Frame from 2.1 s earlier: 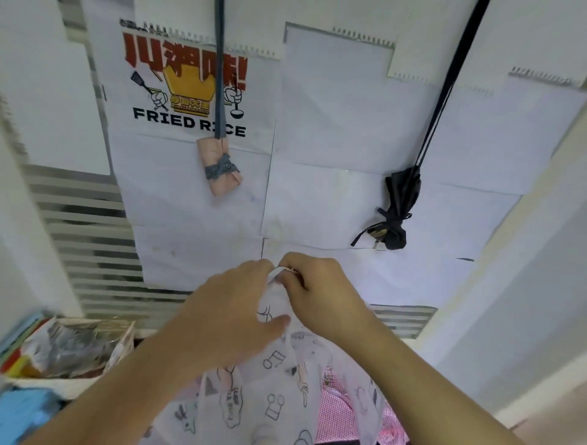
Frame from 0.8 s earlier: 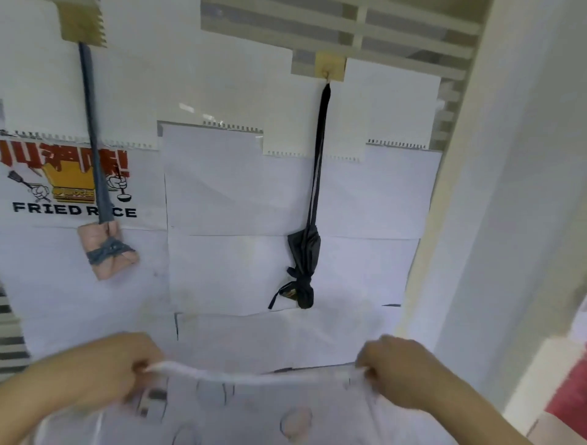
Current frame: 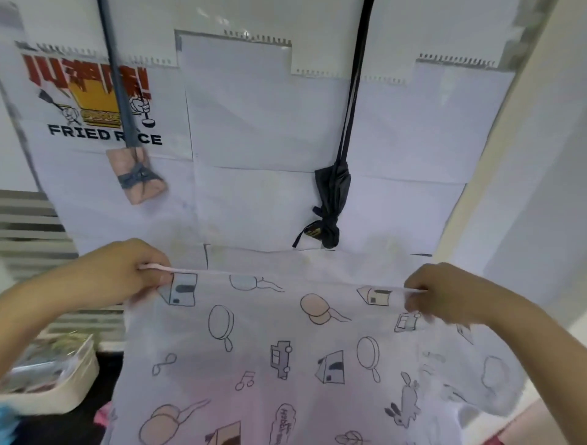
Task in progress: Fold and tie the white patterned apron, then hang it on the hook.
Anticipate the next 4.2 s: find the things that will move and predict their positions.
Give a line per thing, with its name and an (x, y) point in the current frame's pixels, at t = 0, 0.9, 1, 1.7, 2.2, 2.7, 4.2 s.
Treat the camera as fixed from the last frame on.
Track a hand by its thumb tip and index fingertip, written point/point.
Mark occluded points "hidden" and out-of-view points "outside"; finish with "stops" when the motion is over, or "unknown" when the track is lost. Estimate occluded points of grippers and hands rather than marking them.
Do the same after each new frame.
white patterned apron: (289, 372) (237, 436) (244, 437) (242, 443) outside outside outside
left hand: (168, 278)/(156, 291) (166, 337)/(171, 344) (175, 346)/(178, 344) (209, 400)/(204, 373) outside outside outside
right hand: (415, 302)/(419, 314) (343, 334)/(338, 338) (332, 347)/(334, 336) (293, 398)/(301, 373) outside/(290, 435) outside outside

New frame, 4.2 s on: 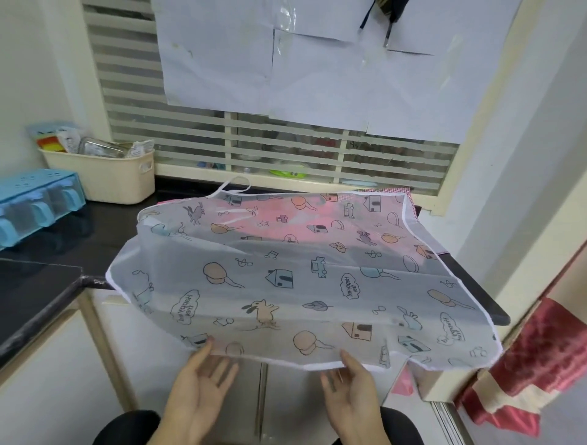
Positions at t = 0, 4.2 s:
white patterned apron: (298, 280) (254, 239)
left hand: (218, 343)/(217, 337) (138, 280)/(131, 246)
right hand: (335, 358)/(335, 348) (164, 235)/(175, 217)

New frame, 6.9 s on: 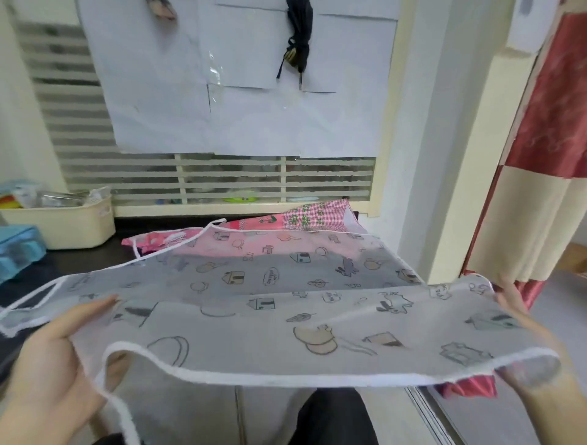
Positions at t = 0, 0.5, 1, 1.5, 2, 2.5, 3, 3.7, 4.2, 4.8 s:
white patterned apron: hidden (281, 235) (281, 267) (260, 270) (235, 269) (234, 268) (251, 269) (276, 267) (273, 266) (284, 262)

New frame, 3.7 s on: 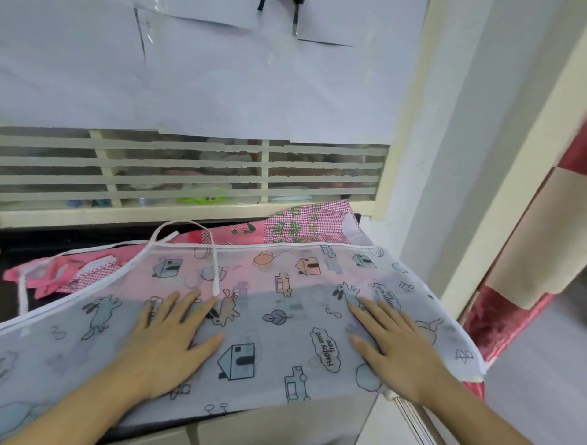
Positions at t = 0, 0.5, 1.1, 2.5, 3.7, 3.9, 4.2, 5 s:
white patterned apron: (261, 326) (256, 321) (274, 321) (187, 329) (223, 292) (229, 288) (212, 289) (169, 292)
left hand: (220, 333)/(215, 293) (229, 273)/(210, 283) (252, 332)/(252, 297) (103, 380)/(85, 403) (240, 282)/(238, 260) (242, 281)/(240, 259) (148, 289)/(151, 265) (35, 299)/(20, 277)
right hand: (353, 335)/(351, 301) (356, 332)/(347, 304) (360, 336)/(354, 299) (462, 336)/(461, 347) (388, 261)/(396, 248) (264, 275)/(263, 253) (254, 289)/(250, 266) (173, 283)/(177, 260)

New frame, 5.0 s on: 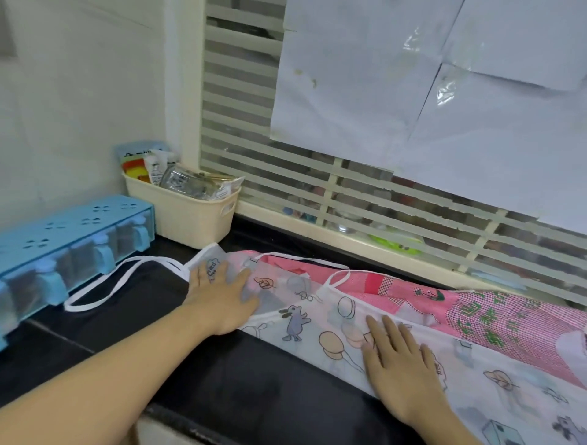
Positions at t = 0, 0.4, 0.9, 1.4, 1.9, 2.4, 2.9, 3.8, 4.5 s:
white patterned apron: (362, 339) (364, 338) (378, 349) (417, 374) (461, 379) (468, 385) (437, 379) (407, 375) (356, 360)
left hand: (259, 291)/(249, 263) (258, 276)/(234, 251) (342, 308)/(340, 290) (392, 364)/(381, 324) outside/(533, 393) outside/(539, 395) outside/(534, 385) (383, 302)/(378, 341) (252, 322)/(274, 309)
right hand: (370, 332)/(372, 305) (371, 331)/(372, 300) (372, 345)/(376, 315) (526, 415)/(528, 381) (572, 439)/(585, 397) outside outside outside/(409, 387) (486, 415)/(495, 399)

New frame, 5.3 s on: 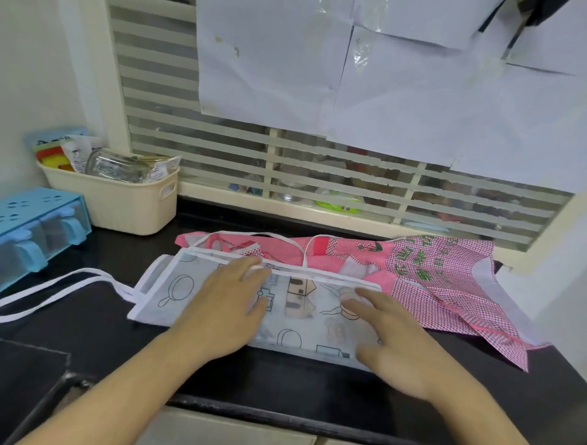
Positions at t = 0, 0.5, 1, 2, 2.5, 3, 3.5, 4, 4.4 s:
white patterned apron: (271, 307) (263, 308) (262, 308) (330, 343) (331, 340) (328, 327) (284, 317) (281, 329) (276, 326)
left hand: (264, 293)/(271, 260) (245, 298)/(233, 266) (246, 298)/(232, 266) (394, 377)/(375, 318) (407, 380)/(376, 314) (372, 347)/(355, 303) (319, 322)/(313, 324) (282, 277)/(281, 289) (256, 287)/(263, 285)
right hand: (360, 348)/(342, 295) (308, 310)/(310, 282) (368, 309)/(378, 292) (487, 385)/(479, 395) (462, 372)/(450, 367) (409, 356)/(407, 356) (353, 374)/(334, 307) (336, 393)/(314, 344) (326, 362)/(325, 329)

